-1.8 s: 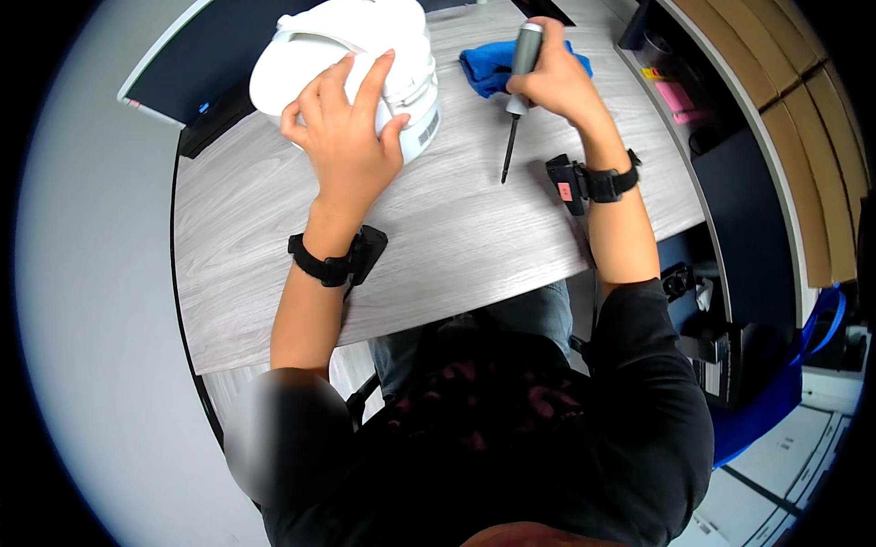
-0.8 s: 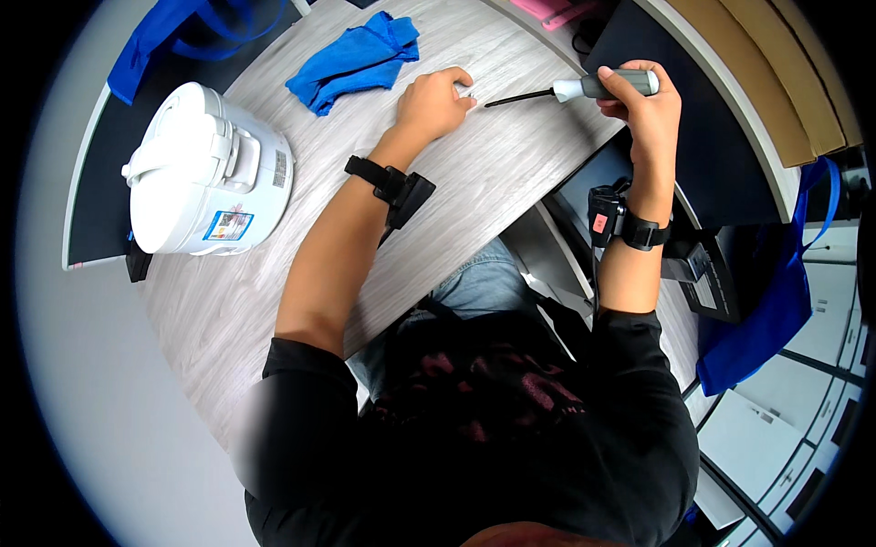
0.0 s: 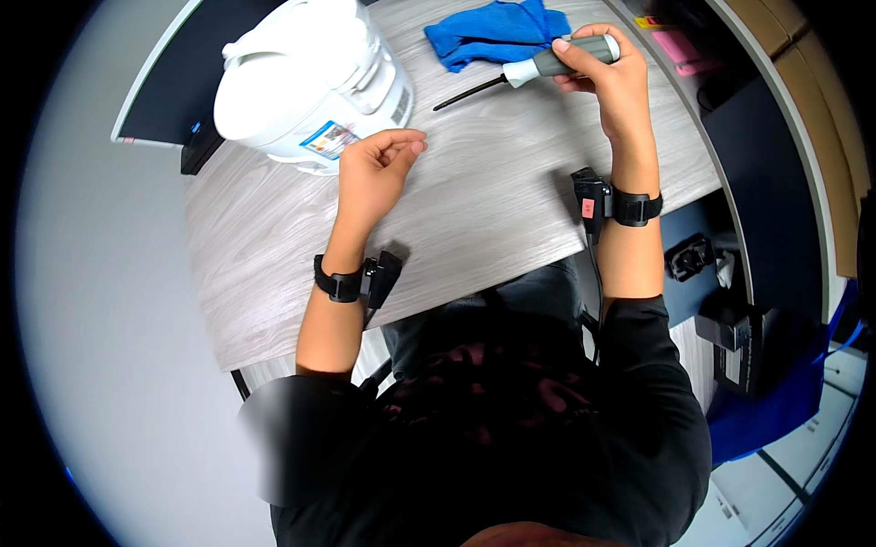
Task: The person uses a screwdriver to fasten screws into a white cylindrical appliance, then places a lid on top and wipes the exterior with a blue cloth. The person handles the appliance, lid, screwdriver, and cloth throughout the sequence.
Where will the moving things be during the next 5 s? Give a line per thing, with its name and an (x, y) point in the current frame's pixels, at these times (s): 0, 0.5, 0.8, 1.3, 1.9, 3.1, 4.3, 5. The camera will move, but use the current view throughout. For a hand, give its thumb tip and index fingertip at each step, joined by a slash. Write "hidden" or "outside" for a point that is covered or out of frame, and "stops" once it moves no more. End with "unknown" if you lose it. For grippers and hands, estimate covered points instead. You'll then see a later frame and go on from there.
gray-handled screwdriver: (528, 70) (504, 91) (499, 95) (500, 94) (518, 60) (503, 37) (503, 30) (501, 39)
small screw: (424, 142) (413, 153) (413, 154) (410, 152) (407, 83) (388, 50) stops
left hand: (421, 145)/(422, 137) (412, 155)/(409, 146) (413, 159)/(411, 147) (413, 159)/(414, 141) (321, 127)/(303, 95) (337, 96)/(314, 68) (354, 91)/(318, 58) (353, 93)/(318, 59)
right hand: (554, 45)/(570, 39) (529, 56)/(539, 52) (519, 61)/(533, 55) (525, 60)/(532, 55) (572, 39)/(569, 37) (580, 33)/(571, 13) (574, 21)/outside (570, 26)/outside

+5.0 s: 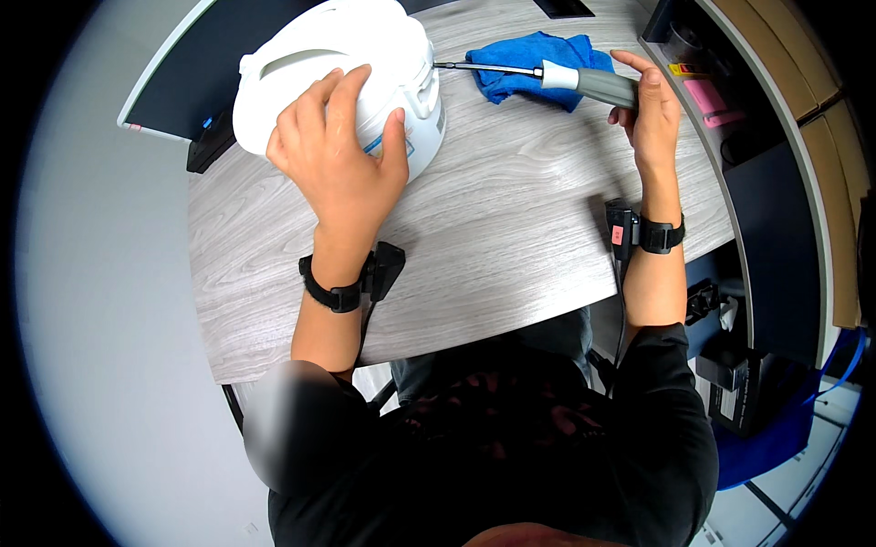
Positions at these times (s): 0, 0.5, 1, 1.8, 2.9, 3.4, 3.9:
right hand: (625, 74)/(623, 45) (628, 76)/(640, 37) (626, 80)/(641, 33) (632, 80)/(641, 34) (630, 76)/(634, 40) (629, 82)/(636, 40) (627, 75)/(613, 57)

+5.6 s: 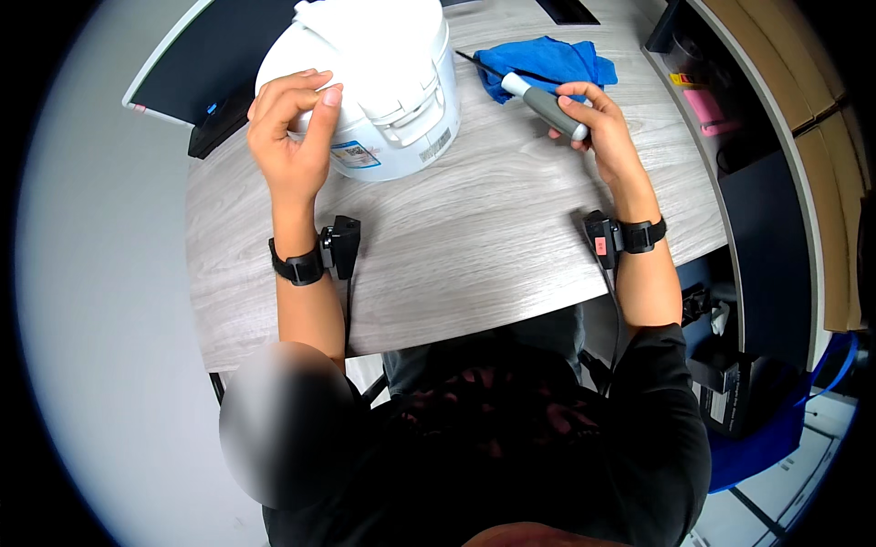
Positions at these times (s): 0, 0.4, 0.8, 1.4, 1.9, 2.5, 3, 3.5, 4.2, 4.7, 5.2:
white rice cooker: (364, 82) (356, 83) (348, 84) (342, 87) (338, 86) (336, 87) (346, 82) (342, 78) (341, 87) (339, 86) (348, 92)
gray-handled screwdriver: (523, 90) (480, 101) (469, 104) (458, 117) (458, 117) (458, 117) hidden hidden hidden hidden hidden
blue cloth: (545, 66) (545, 66) (545, 66) (545, 66) (546, 70) (476, 88) (419, 121) (447, 107) (419, 118) (381, 180) (433, 114)
left hand: (335, 93)/(334, 97) (392, 111)/(365, 98) (382, 121)/(350, 105) (356, 128)/(342, 106) (389, 167)/(387, 164) (370, 129)/(313, 74) (385, 142)/(331, 74) (380, 138)/(330, 73) (395, 131)/(340, 71) (359, 129)/(345, 72) (373, 131)/(340, 67)
right hand: (561, 93)/(555, 93) (509, 112)/(495, 104) (483, 127)/(500, 109) (500, 96)/(499, 72) (520, 94)/(498, 48) (489, 94)/(467, 34) (446, 148)/(397, 85) (476, 128)/(428, 66) (463, 135)/(396, 74) (428, 171)/(366, 137) (482, 126)/(401, 74)

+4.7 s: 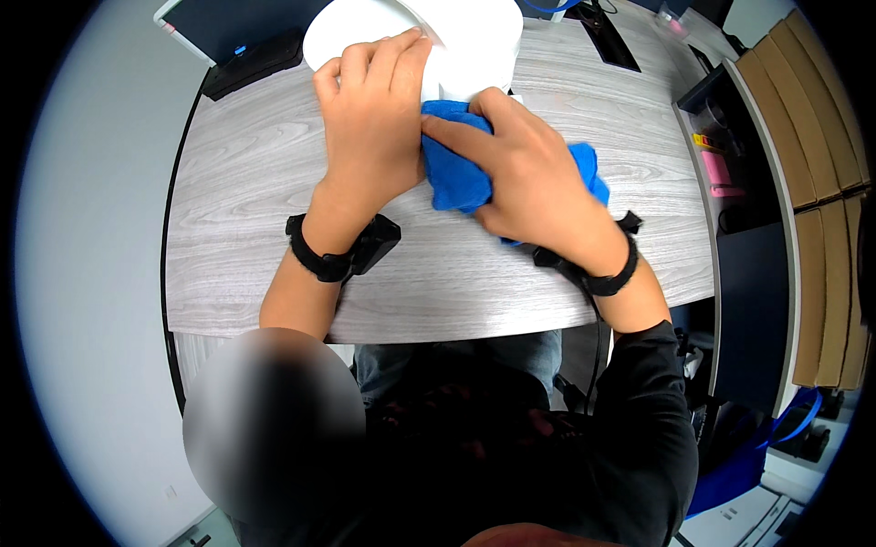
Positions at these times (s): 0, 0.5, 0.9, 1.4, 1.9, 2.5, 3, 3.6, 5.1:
white rice cooker: (418, 57) (423, 67) (422, 71) (422, 73) (422, 70) (422, 77) (424, 78) hidden (423, 82)
blue cloth: (468, 164) (532, 117) (504, 146) (514, 133) (531, 122) (534, 140) (531, 150) (527, 149) (510, 143)
left hand: (416, 109)/(430, 46) (428, 114)/(425, 39) (417, 113)/(424, 38) (405, 115)/(414, 40) stops
right hand: (480, 169)/(436, 117) (540, 141)/(495, 67) (519, 154)/(469, 126) (518, 150)/(474, 82) (541, 137)/(499, 69) (525, 156)/(493, 94) (529, 162)/(488, 114) (544, 160)/(491, 117) (531, 143)/(484, 114)

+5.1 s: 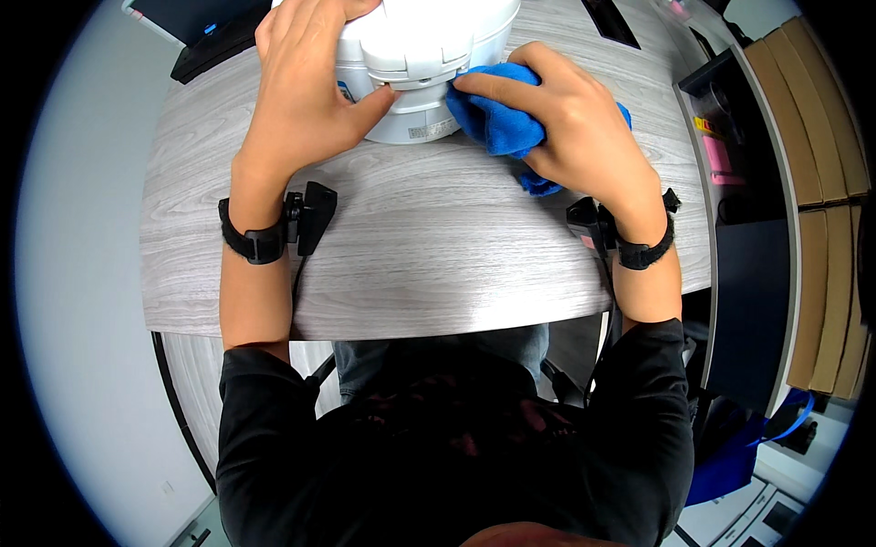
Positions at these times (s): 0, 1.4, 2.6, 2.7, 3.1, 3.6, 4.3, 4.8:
blue cloth: (501, 118) (494, 137) (496, 141) (492, 140) (463, 156) (477, 151) (469, 155) (479, 148)
left hand: (375, 79)/outside (399, 84)/outside (400, 84)/(399, 5) (400, 84)/(398, 4) (395, 88)/(395, 3) (397, 85)/(392, 6) stops
right hand: (524, 118)/(471, 84) (508, 143)/(468, 99) (512, 152)/(468, 93) (509, 152)/(467, 94) (474, 166)/(430, 109) (472, 169)/(439, 100) (471, 176)/(422, 104) (499, 143)/(451, 106)

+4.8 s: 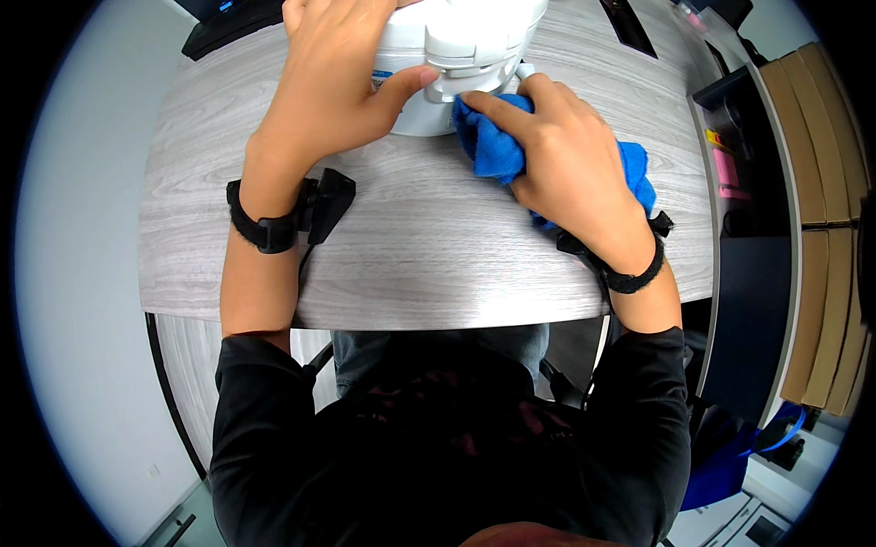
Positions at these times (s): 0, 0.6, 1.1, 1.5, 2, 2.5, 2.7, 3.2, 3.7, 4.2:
blue cloth: (502, 142) (526, 126) (529, 141) (519, 130) (487, 126) (501, 128) (502, 134) (490, 125) (546, 105) (568, 95)
right hand: (522, 140)/(478, 97) (542, 131)/(505, 86) (554, 152)/(506, 103) (534, 136)/(494, 87) (500, 127)/(463, 89) (517, 132)/(486, 87) (515, 141)/(479, 98) (501, 123)/(468, 86) (551, 110)/(526, 63) (566, 102)/(549, 33)

